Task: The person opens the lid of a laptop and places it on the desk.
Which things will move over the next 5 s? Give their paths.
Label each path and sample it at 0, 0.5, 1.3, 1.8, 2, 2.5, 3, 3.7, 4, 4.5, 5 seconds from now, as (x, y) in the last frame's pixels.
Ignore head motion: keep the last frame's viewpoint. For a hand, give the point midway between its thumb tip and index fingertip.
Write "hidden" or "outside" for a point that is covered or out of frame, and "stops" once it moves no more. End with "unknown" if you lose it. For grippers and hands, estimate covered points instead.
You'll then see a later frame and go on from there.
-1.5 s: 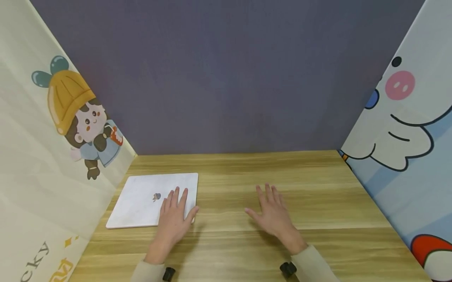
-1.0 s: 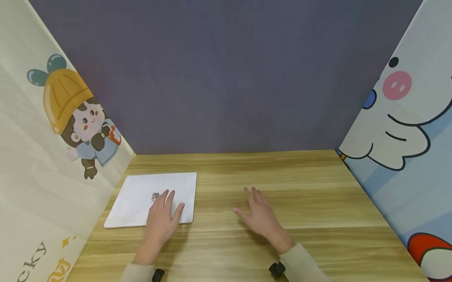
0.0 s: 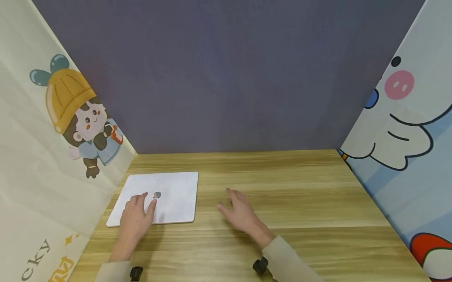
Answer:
left hand: (150, 199) (141, 199) (128, 199) (125, 198) (125, 198) (124, 198) (123, 200) (124, 202) (124, 203) (128, 203) (131, 204)
right hand: (224, 198) (217, 197) (202, 198) (197, 197) (195, 196) (192, 194) (190, 196) (190, 199) (191, 201) (197, 201) (200, 201)

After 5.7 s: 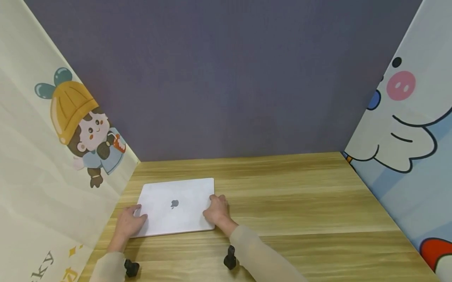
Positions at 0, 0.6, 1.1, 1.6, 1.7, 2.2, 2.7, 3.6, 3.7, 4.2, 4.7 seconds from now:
silver MacBook laptop: (174, 205) (182, 204) (189, 204) (197, 203) (198, 203) (203, 203) (208, 203) (216, 203) (218, 203) (225, 203) (234, 202)
left hand: (141, 213) (149, 213) (157, 212) (165, 211) (166, 211) (171, 211) (177, 211) (185, 211) (186, 212) (194, 211) (203, 211)
right hand: (210, 208) (218, 207) (224, 206) (232, 206) (233, 206) (238, 206) (243, 205) (252, 205) (253, 205) (261, 205) (269, 205)

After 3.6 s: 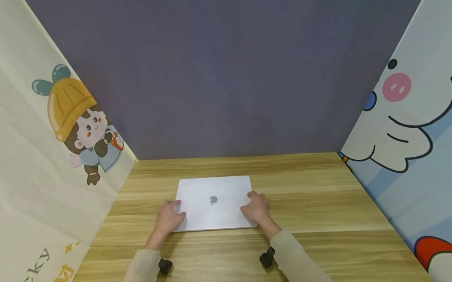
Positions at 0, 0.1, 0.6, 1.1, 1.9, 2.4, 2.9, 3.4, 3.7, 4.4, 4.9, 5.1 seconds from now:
silver MacBook laptop: (213, 201) (215, 202) (222, 202) (231, 201) (236, 203) (239, 203) stops
left hand: (182, 210) (183, 210) (190, 210) (200, 210) (206, 211) (208, 212) (209, 212) (208, 212) (206, 214) (208, 217) stops
right hand: (248, 204) (250, 204) (258, 205) (266, 205) (273, 206) (274, 206) (275, 207) (276, 208) (277, 211) (277, 214) (276, 216) (273, 219)

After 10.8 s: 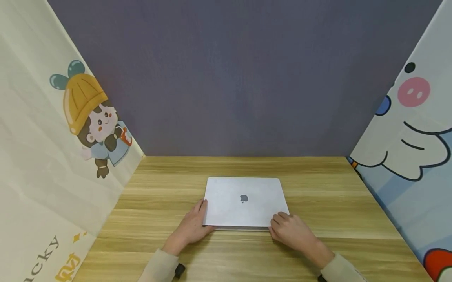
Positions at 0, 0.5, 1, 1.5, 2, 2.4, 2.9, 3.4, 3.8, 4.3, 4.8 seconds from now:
right hand: (277, 227) (276, 227) (277, 229) (278, 229) (278, 226) (279, 222) (279, 218) (280, 211) (280, 207) (280, 202) (281, 194)

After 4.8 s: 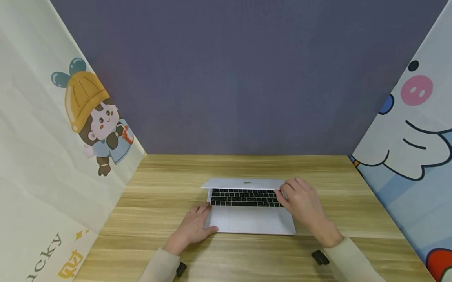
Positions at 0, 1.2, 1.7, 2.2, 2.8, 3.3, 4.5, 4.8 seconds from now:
silver MacBook laptop: (247, 201) (248, 200) (248, 198) (248, 197) (248, 194) (248, 193) (249, 186) (249, 186)
right hand: (283, 192) (278, 180) (277, 175) (276, 168) (276, 161) (275, 156) (272, 143) (272, 142)

